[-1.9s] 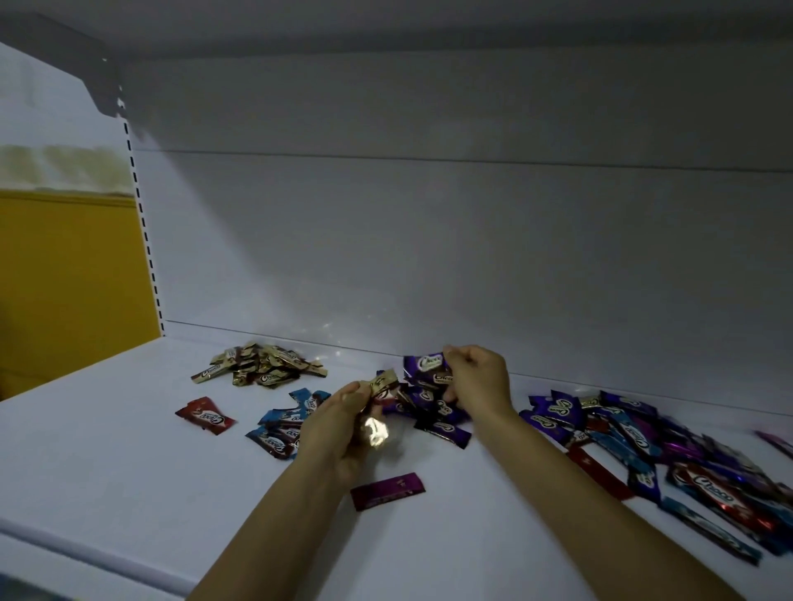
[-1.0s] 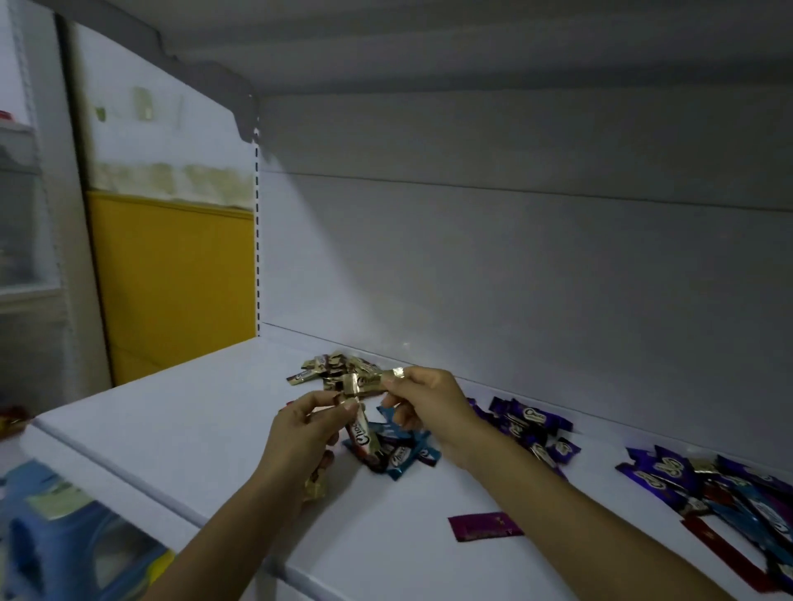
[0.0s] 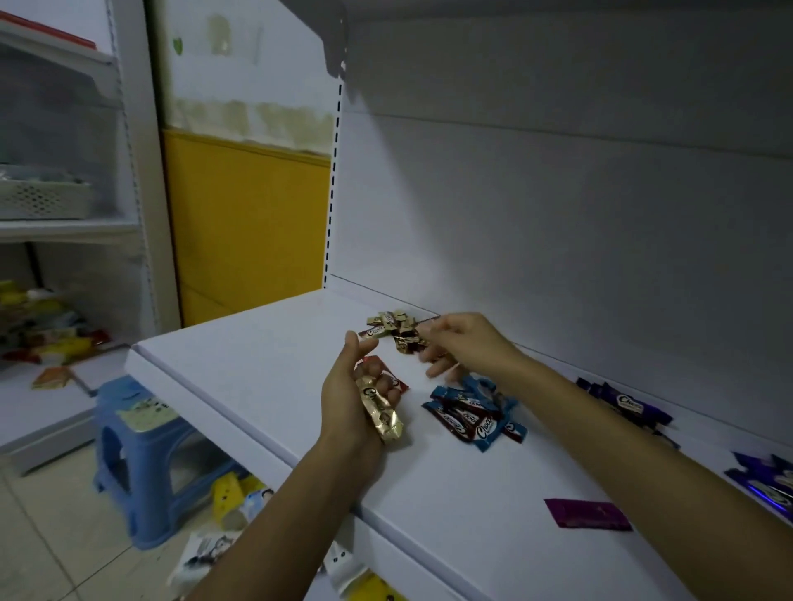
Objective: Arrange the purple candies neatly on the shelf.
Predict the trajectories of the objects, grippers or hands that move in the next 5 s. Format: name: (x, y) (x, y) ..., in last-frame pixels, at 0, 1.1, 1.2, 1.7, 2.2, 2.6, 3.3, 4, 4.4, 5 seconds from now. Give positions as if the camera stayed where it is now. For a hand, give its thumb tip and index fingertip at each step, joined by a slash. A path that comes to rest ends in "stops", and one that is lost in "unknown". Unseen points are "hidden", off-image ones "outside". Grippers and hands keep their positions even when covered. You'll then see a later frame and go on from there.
left hand: (357, 330)/(381, 340) (546, 442)/(523, 376) (629, 470)/(602, 395) outside outside outside outside outside outside outside
right hand: (418, 330)/(419, 337) (589, 416)/(590, 361) (701, 467)/(697, 407) outside outside outside outside outside outside outside

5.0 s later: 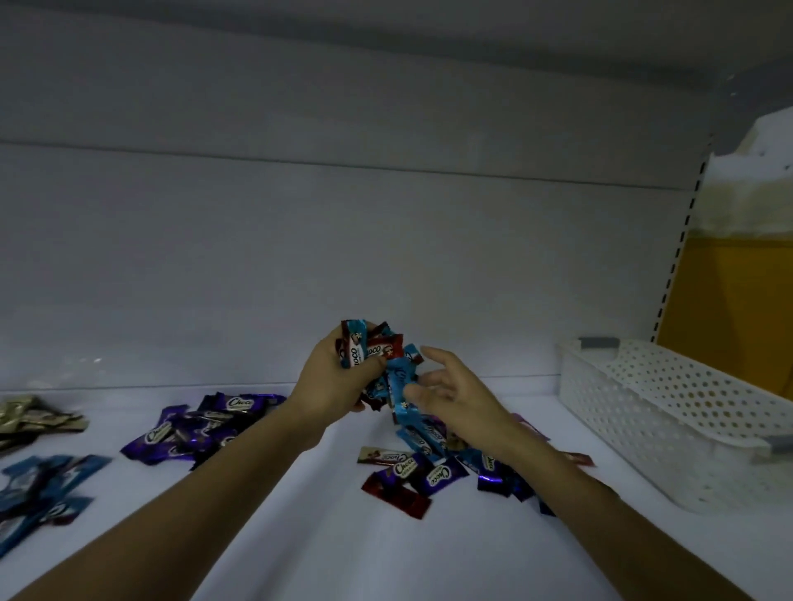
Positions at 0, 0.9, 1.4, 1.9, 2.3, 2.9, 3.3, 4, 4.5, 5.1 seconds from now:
bunch of mostly blue and red candies: (375, 359) outside outside outside outside outside outside outside outside outside
blue candy: (400, 384) outside hidden hidden hidden hidden hidden hidden hidden hidden
purple candy: hidden hidden hidden hidden hidden outside outside (1, 446) (143, 423) (218, 402)
blue candy: hidden hidden hidden hidden hidden outside outside outside outside (2, 481)
blue candy: (354, 343) outside outside outside outside outside outside outside outside outside
left hand: (382, 354)/(380, 334) outside outside outside outside outside outside outside outside outside
right hand: (406, 386)/(411, 348) outside outside outside (22, 461)/(53, 456) outside (13, 447)/(17, 463) outside (98, 421)/(143, 444) (2, 467)/(22, 460)

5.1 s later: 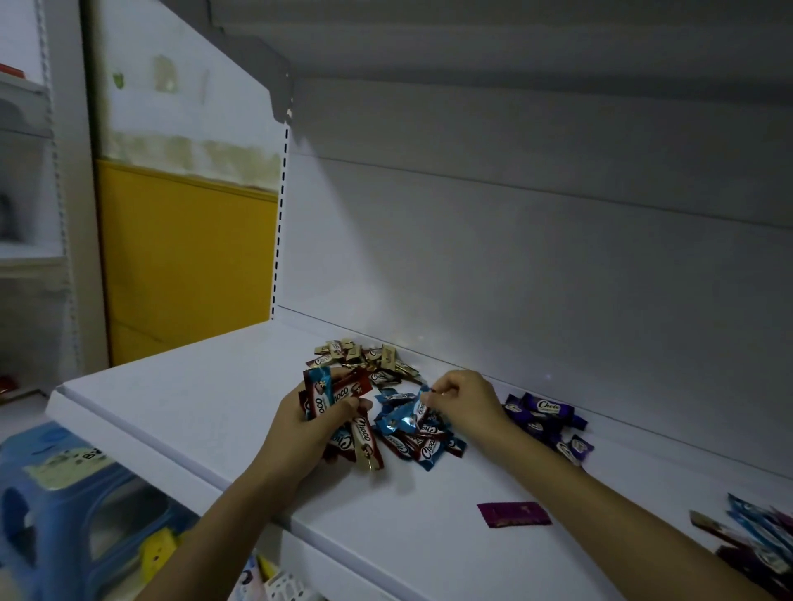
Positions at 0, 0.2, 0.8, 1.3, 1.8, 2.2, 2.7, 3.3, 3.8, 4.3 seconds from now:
bunch of mostly blue and red candies: (338, 406) (335, 407) (313, 389) (319, 389) (307, 395) (272, 390) (285, 392) (339, 413) (345, 419) (328, 409)
gold candy: (365, 442) (366, 443) (383, 339) hidden hidden hidden hidden hidden hidden hidden
red candy: (352, 383) (350, 386) (324, 367) (332, 362) (341, 355) (366, 357) (340, 387) hidden hidden hidden
blue candy: hidden hidden hidden hidden (341, 375) (298, 357) (315, 361) (400, 399) hidden hidden
blue candy: (318, 392) (319, 391) (289, 374) (300, 377) (279, 378) (245, 386) (262, 382) (330, 397) (347, 406) (427, 451)
magenta candy: hidden hidden hidden hidden hidden hidden hidden (352, 401) (342, 400) (331, 398)
left hand: (360, 395)/(356, 371) (358, 397)/(356, 373) (332, 371)/(323, 357) (343, 375)/(333, 360) (320, 370)/(318, 361) (287, 376)/(278, 360) (299, 374)/(290, 360) (363, 408)/(361, 386) (375, 425)/(368, 398) (360, 398)/(347, 375)
right hand: (420, 397)/(430, 397) (383, 377)/(402, 394) (394, 339)/(391, 331) (335, 356)/(332, 356) (354, 350)/(354, 358) (380, 350)/(378, 350) (332, 343)/(334, 369) (412, 401)/(417, 398) (351, 388)/(351, 380) (432, 389)/(433, 380)

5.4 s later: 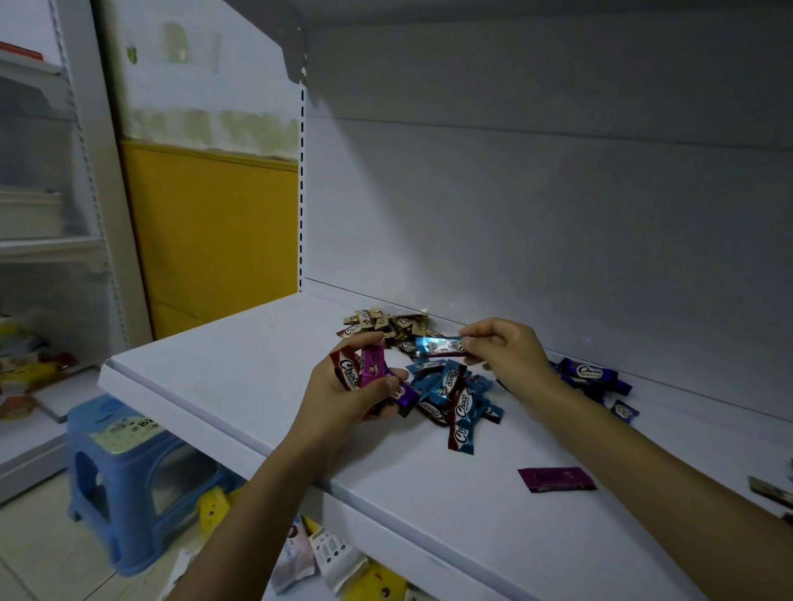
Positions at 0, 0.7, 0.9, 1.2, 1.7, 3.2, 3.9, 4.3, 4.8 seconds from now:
bunch of mostly blue and red candies: (367, 372) (357, 366) (356, 369) (374, 376) (379, 380) (378, 382) (384, 386) (359, 378) hidden
blue candy: (440, 346) (456, 368) (461, 374) stops
purple candy: (404, 394) (404, 366) (478, 336) (580, 363) (576, 369) (576, 369) hidden hidden hidden
magenta candy: (373, 364) (359, 356) (352, 357) (372, 366) (381, 370) (526, 461) stops
purple candy: hidden hidden hidden hidden hidden (437, 369) (530, 369) hidden hidden
red candy: (348, 369) (338, 365) hidden hidden hidden (375, 372) (384, 385) (413, 346) (344, 361)
purple candy: hidden hidden hidden hidden hidden hidden hidden (358, 378) (308, 376)
left hand: (395, 383)/(385, 336) (383, 357)/(378, 332) (374, 343)/(387, 338) (395, 354)/(405, 348) (403, 356)/(419, 363) (400, 368)/(414, 365) (414, 388)/(424, 373) (379, 372)/(379, 346) (307, 371)/(300, 330)
right hand: (463, 343)/(458, 335) (406, 381)/(407, 359) (482, 351)/(480, 337) (588, 373)/(583, 374) (402, 378)/(385, 347) (454, 365)/(447, 356) (497, 359)/(483, 352) (426, 334)/(428, 336) (336, 380)/(343, 379)

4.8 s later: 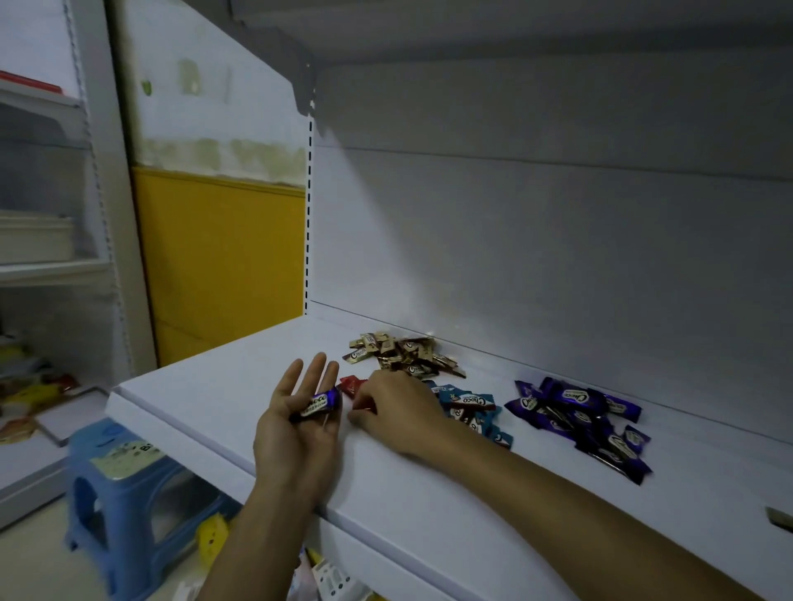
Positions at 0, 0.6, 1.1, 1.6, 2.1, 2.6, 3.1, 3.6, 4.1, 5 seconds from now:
purple candy: (317, 404) (368, 407) (613, 420) hidden hidden hidden hidden hidden hidden hidden
bunch of magenta and blue candies: hidden hidden outside outside outside outside outside outside outside (489, 450)
magenta candy: hidden hidden hidden hidden hidden hidden hidden outside outside (470, 391)
magenta candy: hidden hidden hidden hidden hidden hidden hidden outside outside (563, 486)
magenta candy: hidden hidden hidden hidden hidden hidden hidden outside outside (500, 425)
left hand: (316, 398)/(309, 357) (368, 363)/(347, 336) (428, 440)/(407, 400) (449, 400)/(421, 356) outside/(765, 459) outside outside outside outside (470, 431)/(478, 436)
right hand: (345, 407)/(351, 405) (360, 412)/(359, 399) (603, 417)/(595, 418) (608, 416)/(604, 412) outside outside outside outside outside (547, 456)/(529, 420)

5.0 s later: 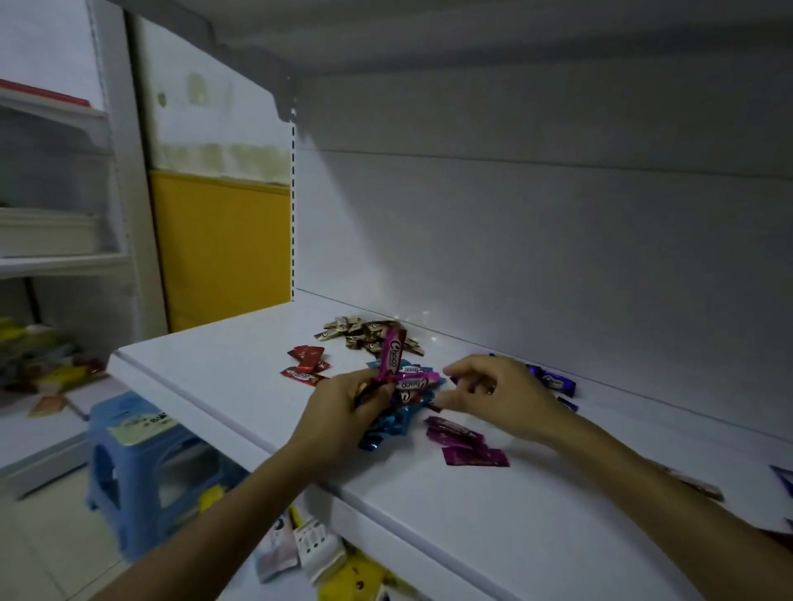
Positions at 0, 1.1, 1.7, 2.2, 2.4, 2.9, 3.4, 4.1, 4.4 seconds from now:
bunch of magenta and blue candies: (394, 397) (393, 424) (386, 427) (385, 427) (384, 426) (384, 429) (370, 416) (357, 421) (358, 417)
magenta candy: (392, 353) (407, 390) (469, 390) (458, 430) (454, 430) (465, 436) hidden hidden hidden
magenta candy: (415, 382) (407, 422) (402, 415) (402, 413) (401, 411) (403, 415) (399, 399) (458, 388) (475, 443)
left hand: (389, 386)/(396, 391) (394, 412)/(396, 403) (387, 403)/(394, 401) (384, 400)/(391, 398) (384, 400)/(392, 399) (387, 399)/(394, 398) (382, 392)/(392, 399) (377, 392)/(387, 391) (369, 390)/(379, 385)
right hand: (434, 400)/(438, 377) (431, 401)/(429, 358) (483, 376)/(471, 368) (467, 413)/(465, 401) (452, 429)/(450, 416) (449, 432)/(447, 417) (406, 411)/(405, 404) (474, 373)/(476, 377) (466, 423)/(468, 407)

